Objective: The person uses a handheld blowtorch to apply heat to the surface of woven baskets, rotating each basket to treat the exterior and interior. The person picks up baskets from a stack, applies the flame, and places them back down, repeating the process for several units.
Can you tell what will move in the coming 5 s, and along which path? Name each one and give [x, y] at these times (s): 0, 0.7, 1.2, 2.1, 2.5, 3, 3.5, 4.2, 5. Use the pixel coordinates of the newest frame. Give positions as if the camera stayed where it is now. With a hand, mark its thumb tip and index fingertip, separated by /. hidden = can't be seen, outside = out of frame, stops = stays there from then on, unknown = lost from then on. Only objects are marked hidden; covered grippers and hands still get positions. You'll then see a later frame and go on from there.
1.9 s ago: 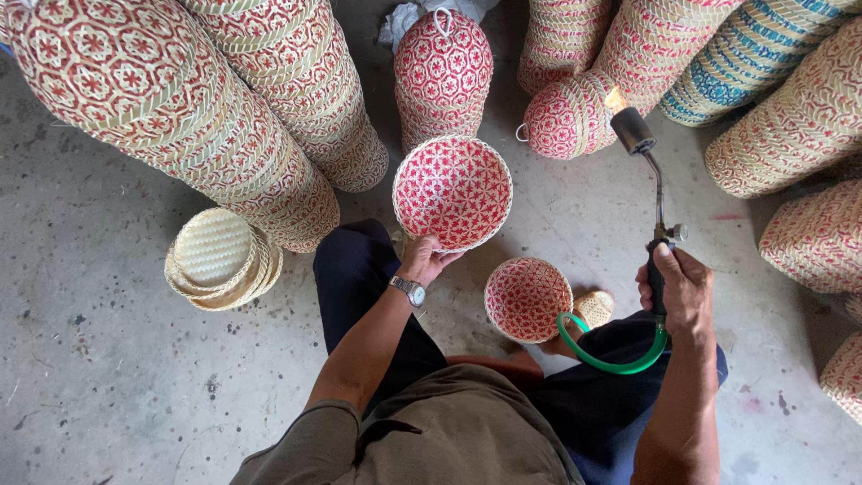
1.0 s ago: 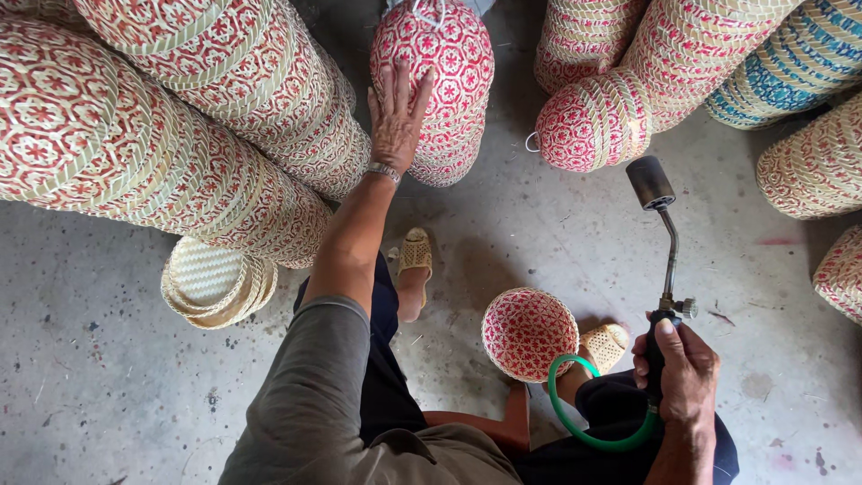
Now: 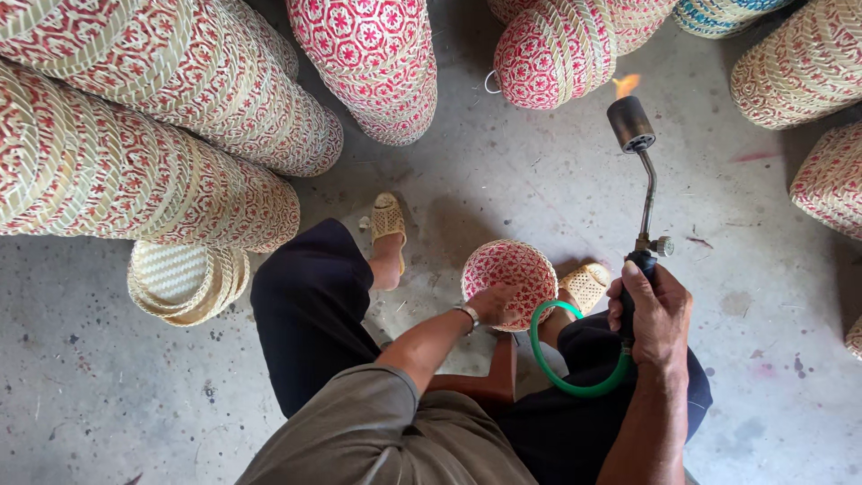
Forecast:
gas blowtorch: [648, 209] [654, 192] [661, 188] [670, 211] [570, 244] [491, 305] [501, 295] [480, 317] [481, 307]
red-patterned woven basket: [509, 283] [506, 275] [505, 272] [455, 177] [335, 184] [265, 212] [244, 197] [253, 158] [274, 114]
left hand: [519, 316]/[523, 283] [549, 266]/[536, 270] [545, 266]/[541, 266] [444, 197]/[442, 178] [274, 163]/[288, 179] [160, 173]/[183, 199] [99, 175]/[131, 191] [113, 158]/[150, 129] [157, 150]/[199, 113]
right hand: [627, 264]/[621, 271] [629, 253]/[620, 264] [632, 250]/[622, 261] [638, 263]/[633, 279] [570, 297]/[567, 309] [521, 371]/[537, 387] [528, 363]/[548, 386] [515, 383]/[528, 397] [499, 368]/[515, 388]

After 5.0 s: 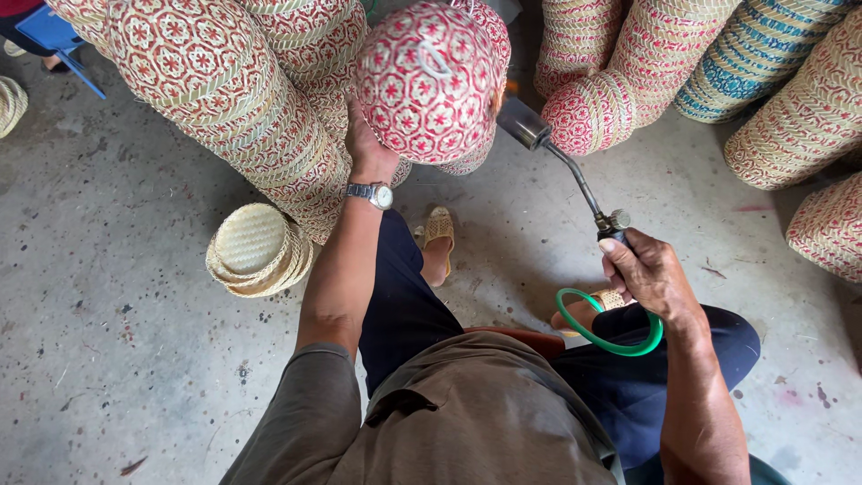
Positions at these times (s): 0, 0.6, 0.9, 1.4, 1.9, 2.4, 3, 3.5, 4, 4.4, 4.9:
gas blowtorch: [589, 195] [575, 216] [600, 191] [584, 175] [587, 202] [556, 203] [584, 212] [595, 179] [593, 184] [603, 182] [580, 150]
red-patterned woven basket: [428, 85] [421, 89] [431, 103] [458, 123] [452, 121] [458, 122] [441, 119] [460, 139] [422, 90] [445, 106] [482, 132]
left hand: [345, 96]/[375, 81] [338, 94]/[366, 87] [351, 96]/[378, 91] [416, 130]/[429, 135] [402, 125]/[416, 116] [423, 132]/[431, 125] [380, 126]/[398, 119] [428, 136]/[441, 135] [439, 167]/[447, 151] [446, 192]/[453, 177] [477, 216]/[487, 198]
right hand: [603, 240]/[610, 267] [598, 259]/[606, 284] [624, 235]/[615, 251] [609, 224]/[618, 250] [603, 247]/[614, 273] [576, 245]/[588, 260] [603, 254]/[612, 281] [619, 229]/[627, 258] [612, 233]/[620, 256] [619, 222]/[629, 251] [593, 201]/[600, 222]

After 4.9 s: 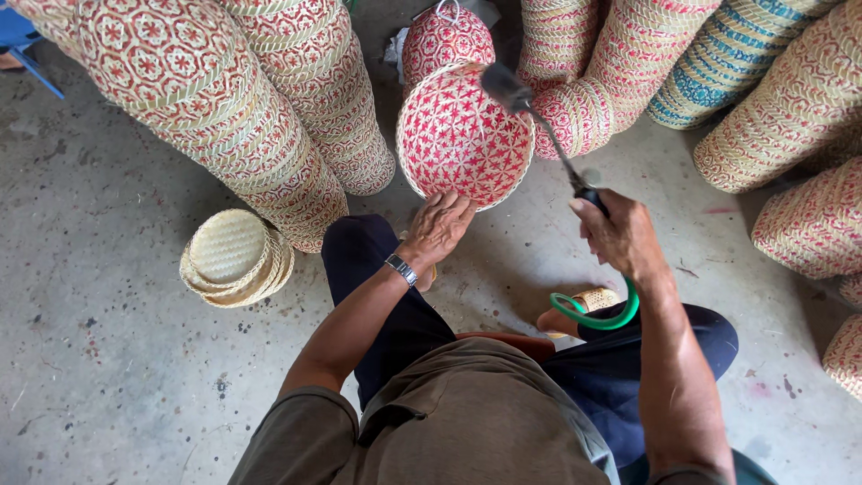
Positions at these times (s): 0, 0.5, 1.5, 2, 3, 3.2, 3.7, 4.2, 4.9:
gas blowtorch: [560, 154] [613, 150] [589, 191] [518, 211] [497, 200] [547, 205] [511, 212] [533, 239] [560, 209]
red-patterned woven basket: [465, 137] [511, 175] [493, 195] [478, 178] [469, 163] [440, 138] [458, 134] [444, 134] [436, 137]
left hand: [461, 220]/[470, 202] [526, 262]/[537, 230] [440, 219]/[444, 205] [442, 220]/[433, 200] [438, 212]/[422, 189] [420, 194]/[399, 176] [427, 192]/[411, 175] [415, 190]/[398, 174] [405, 188]/[396, 174]
right hand: [574, 203]/[582, 223] [566, 206]/[581, 215] [599, 232]/[595, 255] [534, 253]/[548, 259] [519, 243]/[527, 248] [561, 257]/[567, 274] [521, 303]/[529, 256] [553, 277]/[557, 288] [579, 257]/[583, 279]

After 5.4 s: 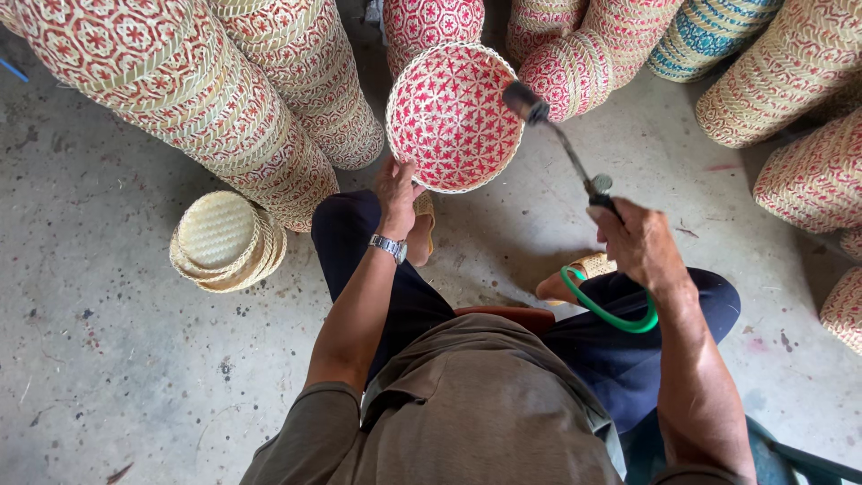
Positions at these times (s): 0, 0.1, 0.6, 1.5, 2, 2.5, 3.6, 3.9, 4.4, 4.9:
gas blowtorch: [574, 159] [557, 184] [544, 152] [631, 149] [621, 151] [575, 92] [603, 62] [602, 72] [610, 52] [632, 45]
red-patterned woven basket: [455, 117] [457, 117] [501, 134] [534, 200] [514, 180] [458, 167] [433, 99] outside outside outside
left hand: [410, 160]/[407, 145] [413, 162]/[411, 149] [439, 165]/[439, 153] [485, 225]/[475, 206] [497, 237]/[498, 222] [449, 172]/[433, 176] [379, 118]/[383, 105] [353, 1]/outside outside [454, 22]/outside
right hand: [594, 212]/[601, 233] [583, 233]/[593, 240] [563, 203]/[567, 212] [592, 210]/[605, 222] [618, 194]/[612, 216] [576, 135]/[580, 158] [602, 105]/[600, 129] [600, 113]/[600, 134] [605, 98]/[605, 118] [622, 92]/[621, 110]

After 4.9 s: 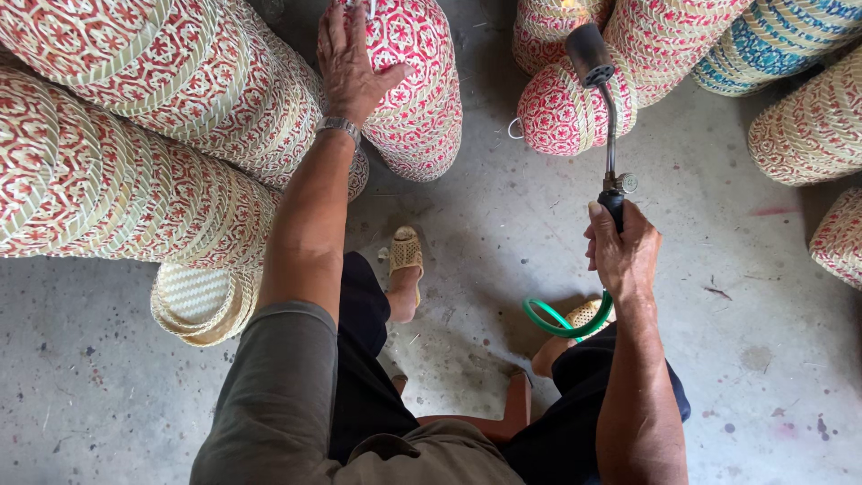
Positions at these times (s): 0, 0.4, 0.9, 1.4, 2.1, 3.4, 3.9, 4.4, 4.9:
gas blowtorch: [612, 141] [650, 146] [759, 176] [766, 178] [760, 171] [510, 302] [502, 296] [490, 304] [549, 313]
red-patterned woven basket: [391, 40] [372, 40] stops
short stack of nested red baskets: [575, 108] [575, 108] [567, 84] [552, 99] [510, 192] [417, 385] [415, 418] [393, 435] [381, 466]
left hand: [411, 72]/[356, 0] [431, 85]/[399, 27] [553, 141]/[567, 95] [540, 166]/[557, 132] [518, 241]/[519, 235] [447, 339]/[450, 340] [469, 342]/[477, 352] [471, 343]/[465, 368] [442, 325]/[447, 315]
right hand: [594, 204]/[595, 220] [626, 206]/[624, 227] [717, 222]/[700, 245] [724, 228]/[702, 255] [716, 230]/[705, 253] [478, 366]/[509, 368] [477, 349]/[513, 343] [468, 355]/[501, 359] [513, 342]/[533, 356]

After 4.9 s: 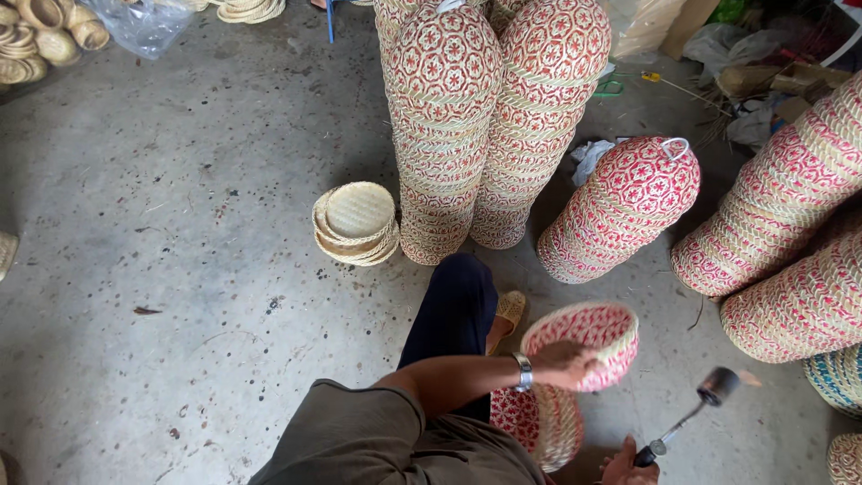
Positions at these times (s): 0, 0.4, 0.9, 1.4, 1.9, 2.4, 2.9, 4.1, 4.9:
gas blowtorch: [680, 422] [693, 399] [673, 370] [662, 376] [625, 380] [686, 382] [704, 364] [667, 381] [701, 370]
red-patterned woven basket: [582, 345] [578, 287] [571, 229] [569, 215] [580, 209] [580, 212] [585, 249] [574, 237] [576, 223]
left hand: [596, 365]/[595, 365] [570, 251]/[566, 258] [529, 174]/[525, 198] [510, 175]/[530, 178] [509, 186]/[537, 186] [518, 171]/[537, 174] [567, 208]/[551, 225] [525, 219]/[541, 217] [515, 197]/[526, 198]
right hand: [633, 425]/[635, 453] [653, 434]/[641, 453] [669, 438]/[664, 465] [662, 439]/[660, 468] [637, 437]/[635, 468] [679, 443]/[667, 468] [705, 423]/[701, 458] [661, 436]/[658, 462] [707, 432]/[693, 456]

